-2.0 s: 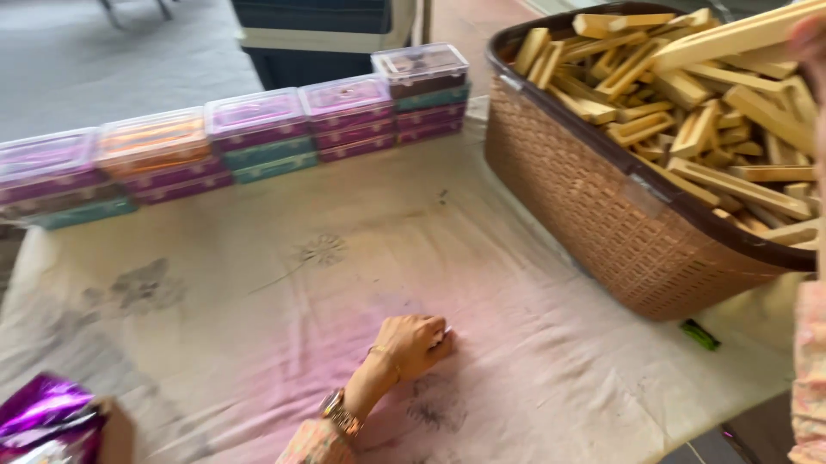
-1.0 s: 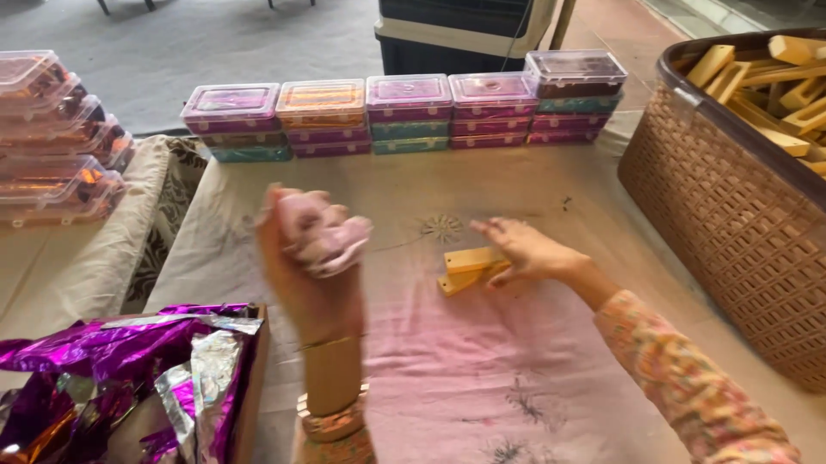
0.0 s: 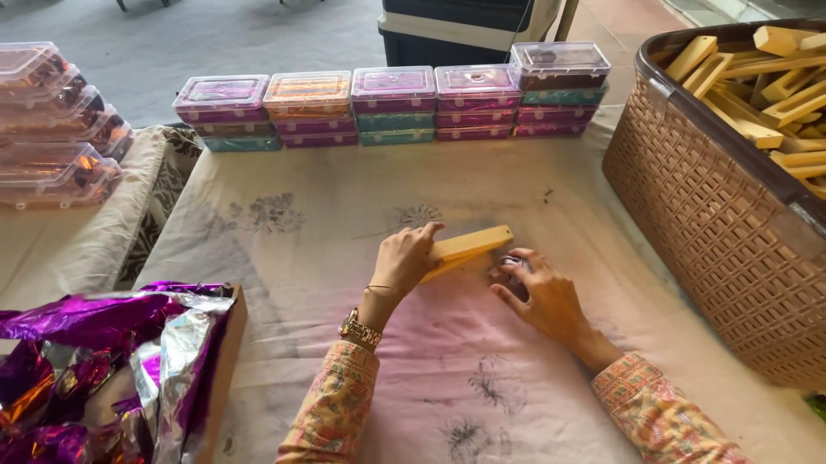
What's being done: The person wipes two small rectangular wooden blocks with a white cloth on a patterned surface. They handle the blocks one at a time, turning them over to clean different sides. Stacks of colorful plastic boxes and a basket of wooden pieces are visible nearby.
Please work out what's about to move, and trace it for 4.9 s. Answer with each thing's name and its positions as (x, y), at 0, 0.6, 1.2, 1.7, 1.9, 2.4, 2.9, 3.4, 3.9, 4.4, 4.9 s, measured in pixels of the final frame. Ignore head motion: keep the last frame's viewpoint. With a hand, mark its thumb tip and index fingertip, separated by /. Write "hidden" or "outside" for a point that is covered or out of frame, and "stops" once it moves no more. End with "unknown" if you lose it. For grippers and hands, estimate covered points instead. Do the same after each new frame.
wooden block with slot and two holes: (454, 263) (480, 282) (476, 281) (475, 288) (473, 293) (471, 292) (478, 285) stops
wooden block with two holes: (470, 242) (452, 254) stops
small pinkish-white cloth: (512, 263) (467, 299) (462, 304) (458, 297) (487, 268) (502, 269) (469, 287) (460, 294) (468, 283) (473, 281) (479, 274)
left hand: (443, 260)/(442, 228) (459, 320)/(438, 268) (456, 323)/(435, 277) (453, 322)/(433, 278) (453, 322)/(434, 280) (453, 319)/(430, 275) (457, 328)/(436, 285) (455, 325)/(441, 299) stops
right hand: (504, 283)/(507, 269) (478, 314)/(464, 289) (479, 317)/(459, 292) (475, 317)/(460, 293) (511, 288)/(490, 266) (526, 281)/(500, 264) (473, 307)/(467, 292) (471, 317)/(461, 304) (472, 314)/(459, 298) (476, 309)/(467, 292) (485, 307)/(475, 290)

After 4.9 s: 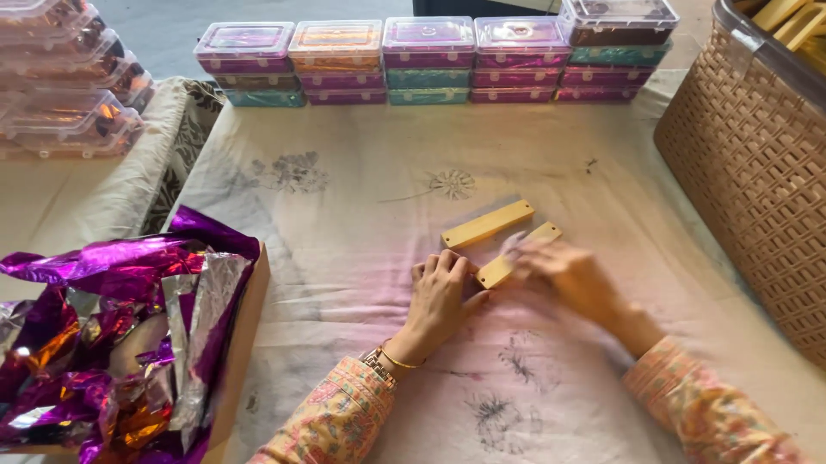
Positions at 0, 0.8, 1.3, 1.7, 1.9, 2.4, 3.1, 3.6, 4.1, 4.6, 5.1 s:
small pinkish-white cloth: (516, 247) (488, 268) (490, 269) (522, 259) (530, 244) (546, 238) (498, 265) (500, 264) (529, 233) (534, 243) (524, 249)
left hand: (487, 296)/(472, 269) (484, 296)/(470, 269) (485, 296)/(471, 269) (491, 296)/(473, 271) (492, 290)/(475, 272) (495, 293)/(477, 272) (493, 293)/(475, 272) (491, 296)/(474, 274) (475, 282)/(471, 264) (477, 289)/(473, 255) (475, 290)/(472, 254)
right hand: (521, 282)/(511, 265) (500, 292)/(494, 274) (505, 293)/(498, 279) (523, 277)/(520, 264) (533, 267)/(526, 257) (542, 259)/(537, 248) (509, 288)/(495, 276) (512, 287)/(502, 271) (532, 260)/(518, 241) (535, 268)/(530, 252) (527, 275)/(514, 260)

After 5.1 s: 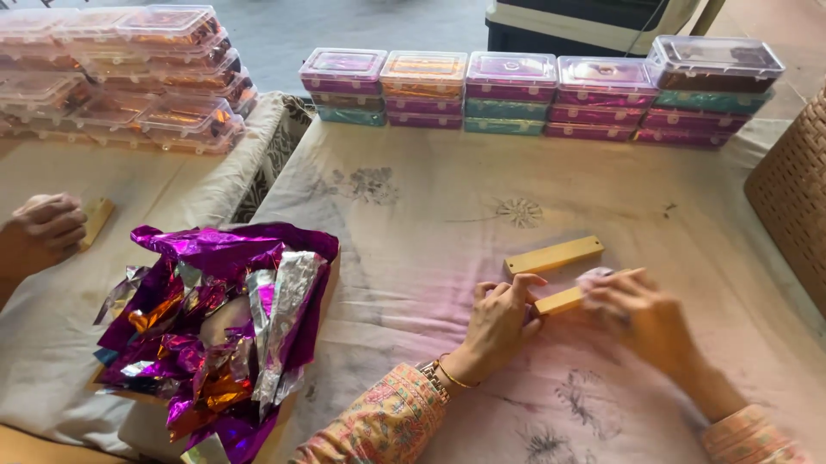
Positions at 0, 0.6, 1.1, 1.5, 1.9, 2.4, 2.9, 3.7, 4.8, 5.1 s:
small pinkish-white cloth: (595, 281) (558, 296) (557, 298) (579, 287) (615, 275) (614, 278) (596, 284) (588, 286) (608, 278) (562, 291)
right hand: (596, 308)/(582, 291) (567, 326)/(555, 303) (560, 330)/(552, 309) (581, 320)/(575, 300) (614, 302)/(601, 288) (614, 306)/(601, 289) (594, 307)/(584, 289) (585, 315)/(575, 295) (599, 303)/(592, 287) (569, 319)/(562, 295)

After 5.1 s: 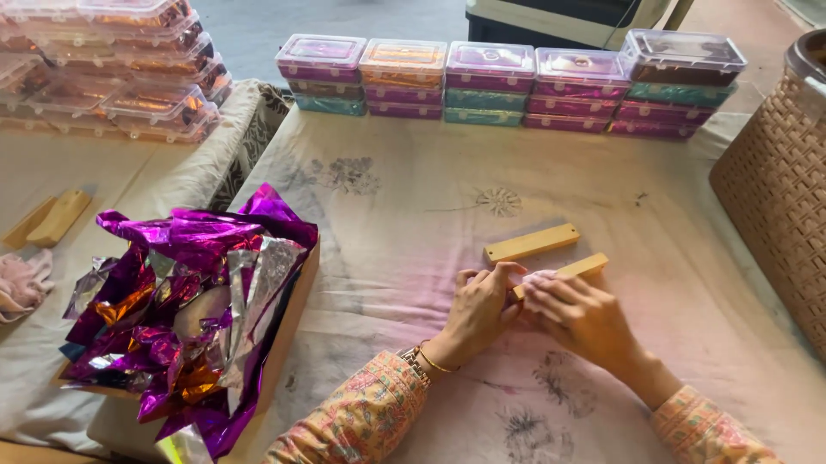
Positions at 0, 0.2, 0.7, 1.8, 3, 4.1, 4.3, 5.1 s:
small pinkish-white cloth: (538, 281) (574, 269) (599, 262) (569, 273) (549, 291) (570, 271) (530, 295) (576, 280)
left hand: (520, 301)/(522, 269) (519, 304)/(523, 272) (523, 291)/(518, 281) (532, 311)/(526, 264) stops
right hand: (545, 308)/(538, 285) (566, 294)/(559, 280) (596, 275)/(597, 247) (562, 304)/(554, 281) (557, 306)/(550, 289) (571, 291)/(564, 275) (544, 310)/(535, 292) (576, 301)/(565, 278)

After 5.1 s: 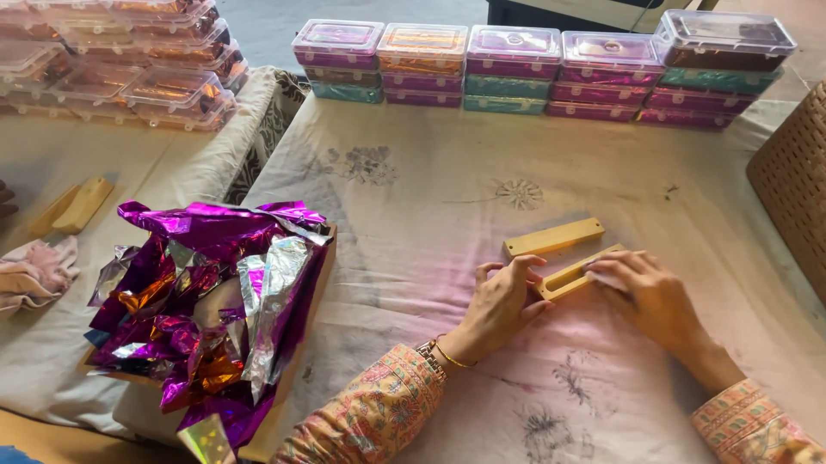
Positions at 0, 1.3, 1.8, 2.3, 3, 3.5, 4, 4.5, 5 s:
small pinkish-white cloth: (596, 272) (543, 292) (547, 284) (538, 279) (591, 257) (579, 266) (574, 281) (547, 279) (550, 278)
right hand: (596, 294)/(585, 270) (560, 312)/(549, 286) (561, 303)/(550, 279) (559, 309)/(537, 283) (593, 290)/(579, 265) (582, 298)/(572, 274) (579, 298)/(571, 280) (567, 307)/(551, 280) (562, 310)/(545, 285)

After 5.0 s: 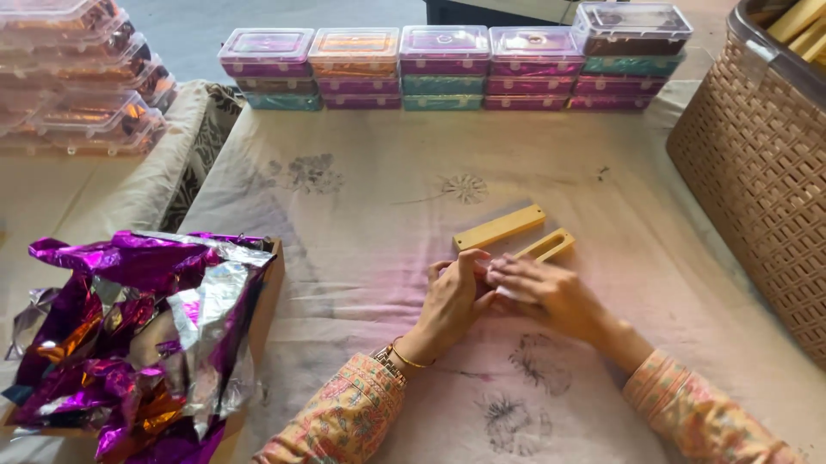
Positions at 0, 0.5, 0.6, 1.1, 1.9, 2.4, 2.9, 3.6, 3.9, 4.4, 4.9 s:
small pinkish-white cloth: (497, 268) (504, 275) (543, 252) (546, 248) (496, 274) (494, 275) (494, 269) (534, 248) (497, 267) (550, 240) (521, 249)
left hand: (496, 294)/(484, 255) (495, 293)/(482, 254) (497, 293)/(482, 254) (499, 293)/(483, 253) (497, 294)/(481, 253) (497, 296)/(483, 254) (496, 293)/(482, 254) (494, 291)/(480, 252) (496, 293)/(482, 255) (505, 293)/(487, 252) (487, 279)/(483, 251)
right hand: (512, 297)/(493, 275) (511, 295)/(505, 273) (537, 271)/(535, 254) (544, 268)/(540, 247) (519, 297)/(500, 273) (514, 298)/(494, 277) (509, 299)/(493, 273) (543, 268)/(527, 248) (514, 296)/(494, 270) (550, 256)/(542, 233) (542, 275)/(514, 253)

